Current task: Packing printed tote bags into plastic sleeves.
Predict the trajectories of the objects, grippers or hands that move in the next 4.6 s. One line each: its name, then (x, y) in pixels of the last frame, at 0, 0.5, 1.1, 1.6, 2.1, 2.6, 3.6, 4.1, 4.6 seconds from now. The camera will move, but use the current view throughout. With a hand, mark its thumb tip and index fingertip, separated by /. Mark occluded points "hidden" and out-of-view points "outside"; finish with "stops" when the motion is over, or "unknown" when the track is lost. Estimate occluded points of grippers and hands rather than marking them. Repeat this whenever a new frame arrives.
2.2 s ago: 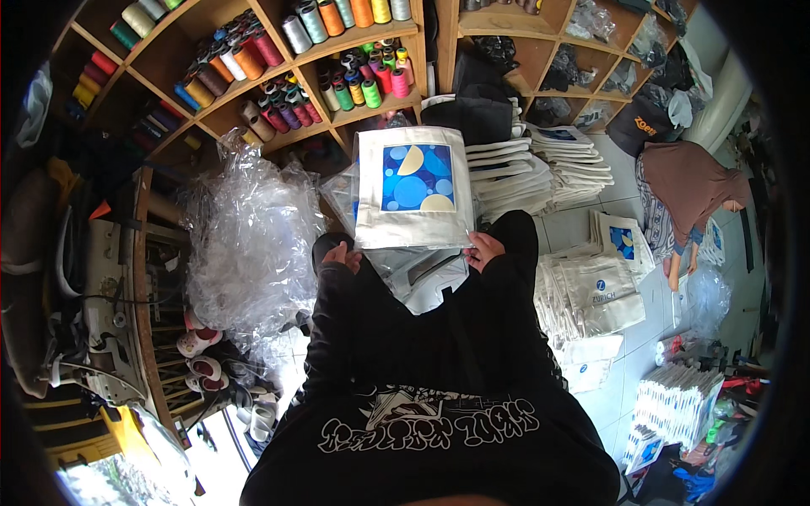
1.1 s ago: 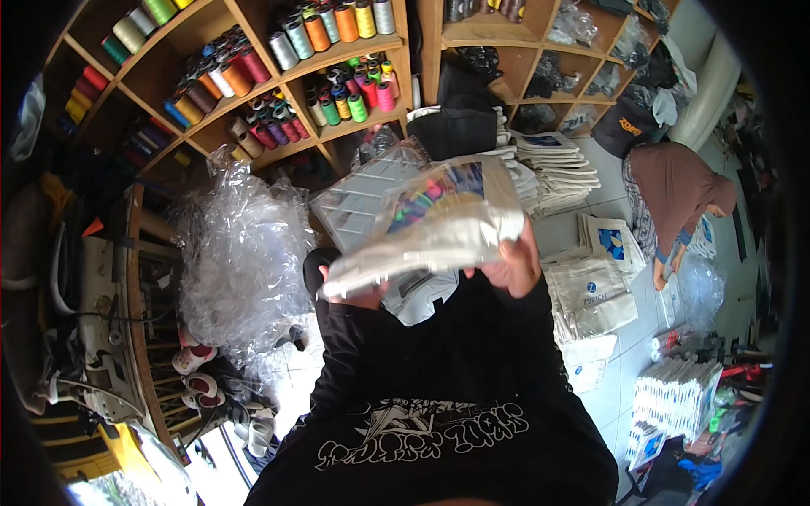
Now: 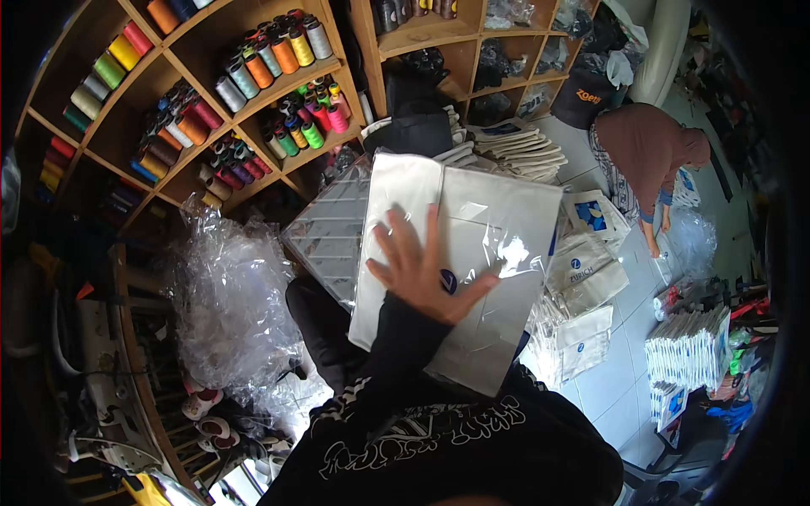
printed tote bag in a plastic sleeve: (456, 268) (447, 269) (465, 292) (533, 309) (614, 375) (583, 340) (587, 339) stops
left hand: (487, 277)/(427, 209) (370, 255)/(376, 242) (378, 275)/(382, 261) (455, 316)/(462, 284) (515, 324)/(516, 297) (502, 303)/(494, 289) (490, 297)/(485, 290) (490, 298)/(485, 291) (465, 309)/(468, 291)
right hand: (482, 235)/(470, 198) (529, 238)/(504, 220) (497, 293)/(492, 280) (536, 353)/(541, 335) (618, 391)/(623, 386) (577, 355)/(591, 364) (562, 325)/(573, 316) (569, 327)/(583, 324) (566, 341)/(577, 340)

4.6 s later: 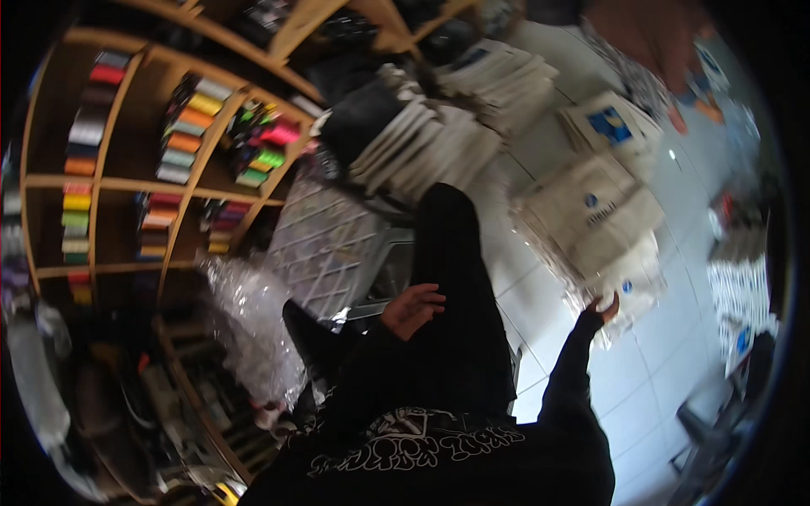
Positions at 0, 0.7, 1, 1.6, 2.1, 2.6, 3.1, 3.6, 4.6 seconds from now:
bunch of folded cream tote bags with blue print: (481, 61) (481, 61) (481, 61) (481, 61) (481, 61) (477, 62) (471, 64) (477, 51) (501, 287)
left hand: (428, 310)/(433, 286) (355, 262)/(323, 247) (367, 269)/(324, 248) (377, 289)/(328, 259) (374, 317)/(327, 276) unknown
right hand: (603, 295)/(616, 292) (385, 252)/(379, 238) (386, 203)/(386, 187) (426, 113)/(442, 102) (473, 77)/(490, 73) (467, 68)/(478, 73) (472, 69)/(481, 72) (485, 52)/(488, 53) (546, 334)/(549, 320)

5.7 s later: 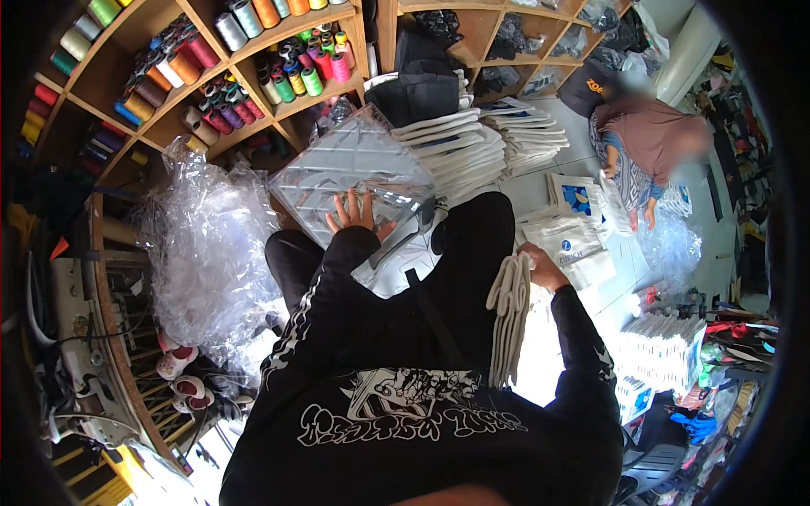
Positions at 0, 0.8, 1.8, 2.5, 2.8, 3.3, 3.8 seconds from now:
bunch of folded cream tote bags with blue print: (509, 316) (475, 284) (489, 283) stops
left hand: (394, 226)/(366, 191) (392, 218)/(369, 191) (367, 203)/(363, 197) (364, 199)/(358, 194) (359, 194)/(353, 190) (372, 197)/(367, 196) (393, 220)/(386, 208)
right hand: (515, 269)/(514, 256) (510, 238)/(514, 231) (521, 244)/(530, 222) (503, 255)/(516, 220) (469, 224)/(468, 207) (383, 193)/(378, 197) (393, 214)/(391, 213)

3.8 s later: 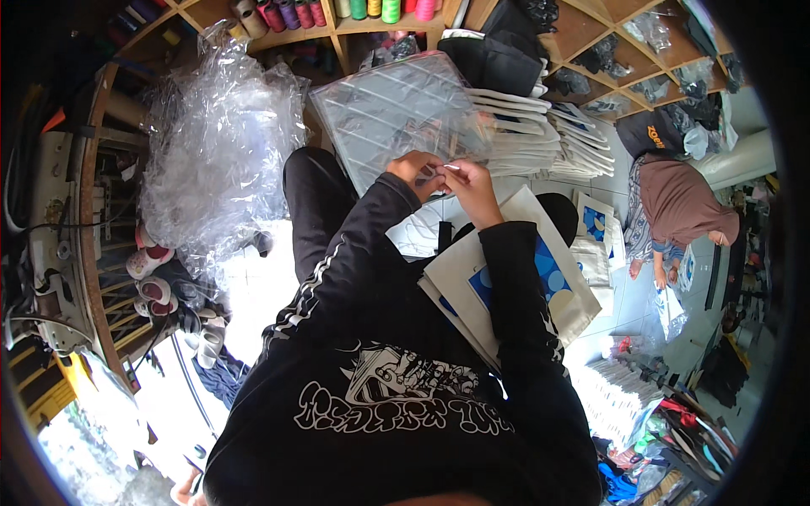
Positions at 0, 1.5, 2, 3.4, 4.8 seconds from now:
clear plastic sleeve: (411, 133) (412, 120) (416, 120) (402, 113) (431, 91)
left hand: (441, 179)/(438, 164) (432, 170)/(431, 160) (413, 135)/(412, 130) (424, 145)/(430, 134) (392, 182)/(385, 176)
right hand: (443, 173)/(439, 171) (443, 168)/(437, 169) (451, 161)/(445, 161) (422, 157)/(415, 147) (406, 67)/(457, 33)

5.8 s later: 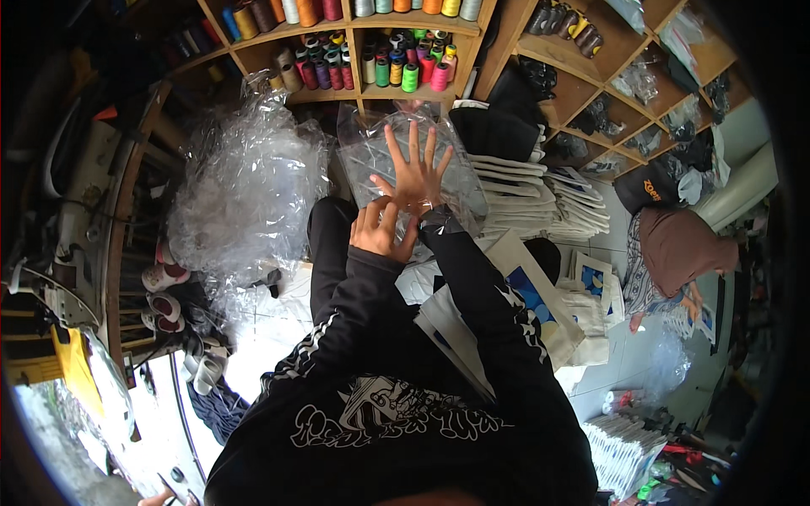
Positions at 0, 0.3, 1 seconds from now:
left hand: (402, 223)/(401, 198) (421, 230)/(428, 214) (406, 228)/(414, 218)

